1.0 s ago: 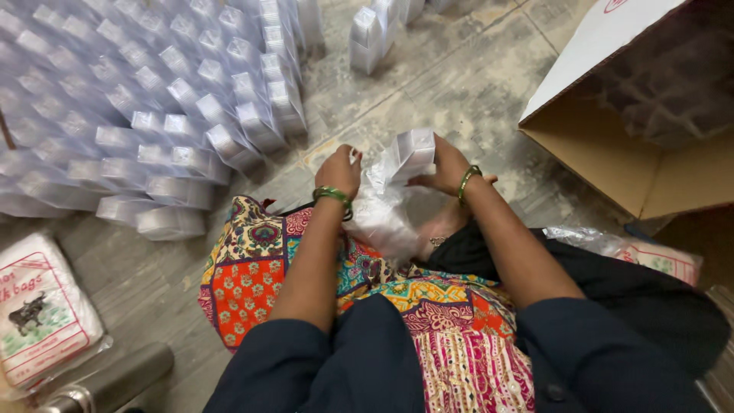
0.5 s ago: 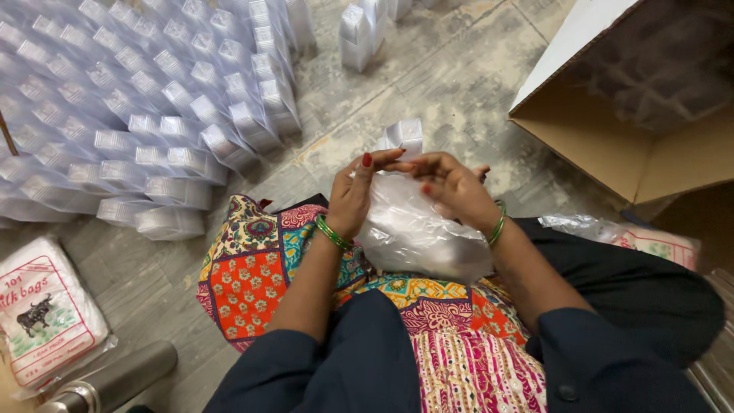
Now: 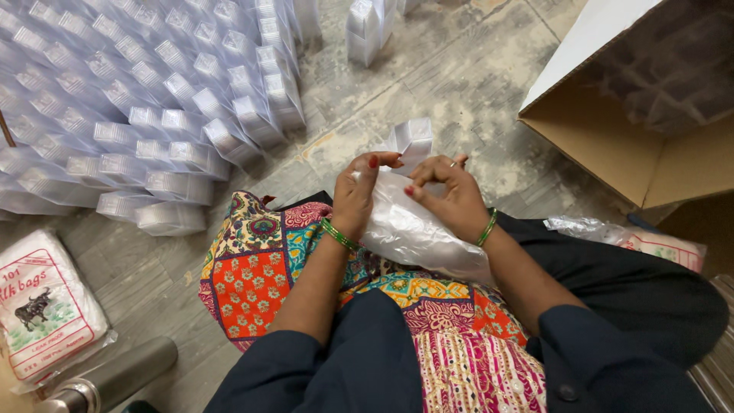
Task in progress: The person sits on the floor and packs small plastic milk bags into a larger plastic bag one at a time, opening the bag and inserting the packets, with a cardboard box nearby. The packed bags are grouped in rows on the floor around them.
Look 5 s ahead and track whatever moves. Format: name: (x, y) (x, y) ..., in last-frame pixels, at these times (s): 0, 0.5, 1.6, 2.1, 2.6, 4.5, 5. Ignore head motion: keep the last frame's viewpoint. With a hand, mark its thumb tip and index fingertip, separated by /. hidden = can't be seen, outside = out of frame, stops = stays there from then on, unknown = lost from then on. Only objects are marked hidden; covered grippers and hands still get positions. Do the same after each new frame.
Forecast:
bunch of thin plastic bags: (419, 229) (415, 230) (414, 230) (417, 224) (394, 224) (380, 212) (381, 193)
single clear plastic bag: hidden hidden (402, 194) (428, 132) (400, 158) hidden hidden
left hand: (375, 159)/(394, 158) (398, 187)/(394, 162) (380, 170)/(389, 189) (373, 145)/(374, 155) (362, 160)/(354, 167) (390, 165)/(384, 150) (387, 146)/(385, 141)
right hand: (409, 195)/(416, 188) (411, 191)/(415, 182) (429, 191)/(427, 200) (436, 121)/(422, 124) (410, 160)/(416, 111) (667, 100)/(733, 89) unknown

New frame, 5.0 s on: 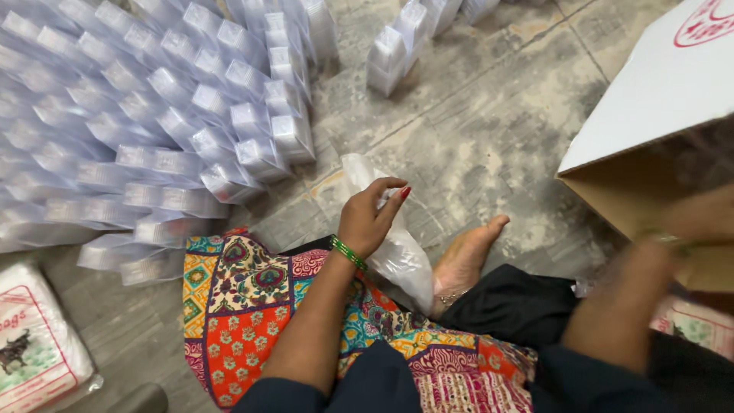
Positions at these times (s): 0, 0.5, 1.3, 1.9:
bunch of thin plastic bags: (396, 243) (408, 256) (414, 265) (403, 280)
pair of clear plastic container stacks: (397, 49) (397, 49) (403, 65) (408, 156)
left hand: (406, 193)/(403, 184) (432, 206)/(424, 201) (438, 211)/(429, 209) (436, 238)/(426, 240)

